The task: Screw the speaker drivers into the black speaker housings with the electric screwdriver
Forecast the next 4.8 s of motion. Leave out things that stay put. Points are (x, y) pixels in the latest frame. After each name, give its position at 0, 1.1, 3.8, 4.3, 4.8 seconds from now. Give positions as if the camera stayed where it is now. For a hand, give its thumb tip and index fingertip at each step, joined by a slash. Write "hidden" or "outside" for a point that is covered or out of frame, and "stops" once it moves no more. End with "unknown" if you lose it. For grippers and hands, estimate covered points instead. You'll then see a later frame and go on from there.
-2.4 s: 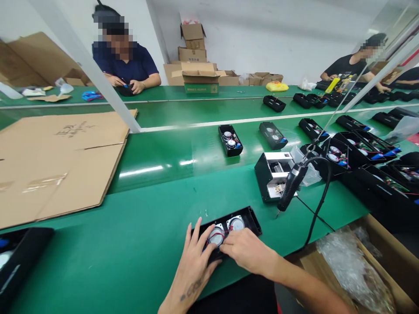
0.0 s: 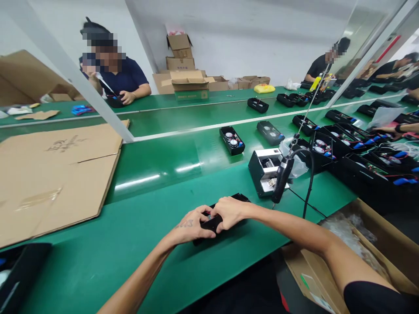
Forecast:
black speaker housing: (221, 218) (226, 228) hidden (229, 221) (225, 221)
black electric screwdriver: (283, 177) (283, 177) hidden (312, 168) (301, 194)
left hand: (214, 236)/(207, 234) (217, 245)/(217, 244) unknown
right hand: (217, 234)/(212, 222) (258, 199)/(256, 193) unknown

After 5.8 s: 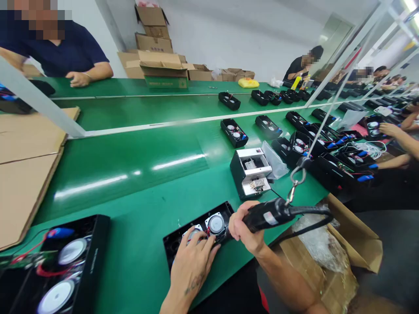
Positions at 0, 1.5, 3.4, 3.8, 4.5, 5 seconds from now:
black speaker housing: (200, 235) (202, 236) (203, 237) (203, 236) (205, 243) (205, 237)
black electric screwdriver: (260, 217) (275, 175) hidden (284, 223) (267, 179) (267, 179)
left hand: (215, 242)/(216, 239) (196, 253)/(196, 244) (199, 252)/(199, 253) (191, 255)/(180, 235) (188, 264)/(183, 252) (191, 257)/(179, 238)
right hand: (236, 221)/(241, 210) (258, 178)/(265, 175) unknown

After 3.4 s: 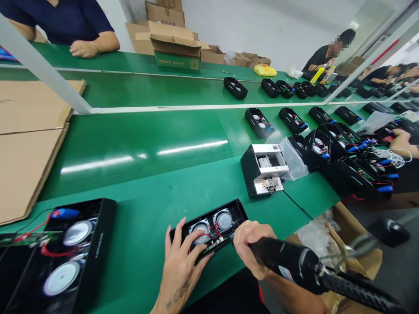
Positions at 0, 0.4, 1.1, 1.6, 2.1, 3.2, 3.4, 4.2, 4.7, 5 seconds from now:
black speaker housing: (209, 231) (210, 228) (217, 237) (218, 233) (215, 235) (205, 252) (200, 235) (214, 250) (224, 260) (220, 249)
black electric screwdriver: hidden (318, 238) (284, 180) stops
left hand: (205, 246)/(205, 247) (197, 248)/(187, 227) (193, 256)/(190, 245) (196, 250)/(186, 230) (195, 252)/(188, 236) (182, 256)/(175, 225) (170, 235)/(178, 211) unknown

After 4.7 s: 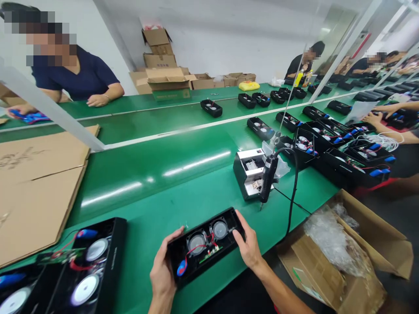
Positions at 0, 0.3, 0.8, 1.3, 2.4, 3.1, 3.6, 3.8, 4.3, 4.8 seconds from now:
black speaker housing: (206, 246) (205, 240) (205, 238) (203, 241) (182, 156) (197, 150) stops
black speaker housing: (93, 264) (93, 264) (93, 264) (93, 264) (93, 264) (93, 264) (102, 265) (150, 266) (214, 239) (213, 233)
left hand: (164, 240)/(177, 234) (172, 237)/(179, 234) (171, 236)/(178, 234) (170, 239)/(171, 236) (197, 168)/(192, 163) unknown

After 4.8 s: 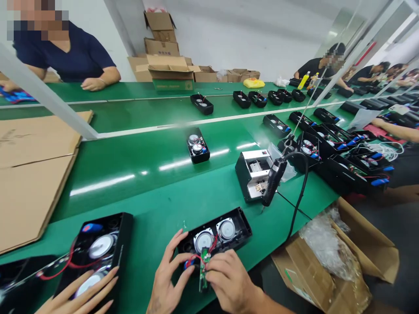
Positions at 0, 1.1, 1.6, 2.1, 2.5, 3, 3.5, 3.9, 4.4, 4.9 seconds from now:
black speaker housing: (215, 237) (216, 241) (208, 244) (223, 232) (212, 231) (213, 231) (212, 231) (213, 230) (213, 230) (218, 239)
left hand: (187, 259)/(195, 258) (203, 267)/(208, 258) (211, 264)/(215, 246) (213, 258)/(206, 251) (207, 250)/(196, 241) (205, 248)/(190, 243) (204, 249)/(192, 242) (204, 250)/(192, 245) (206, 250)/(195, 243) (207, 263)/(207, 260)
right hand: (213, 277)/(204, 279) (223, 256)/(215, 264) unknown

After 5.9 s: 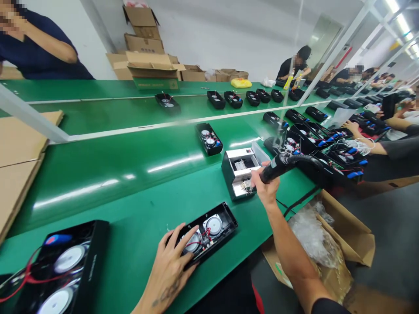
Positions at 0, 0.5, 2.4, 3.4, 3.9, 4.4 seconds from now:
black electric screwdriver: (271, 171) (264, 211) hidden (253, 237) (233, 244) (214, 250)
left hand: (198, 260)/(192, 261) (203, 254)/(198, 257) (203, 254)/(198, 255) (204, 255)/(198, 257) (205, 255)/(205, 248) (204, 253)/(207, 243)
right hand: (251, 171)/(259, 168) (239, 217)/(246, 199) unknown

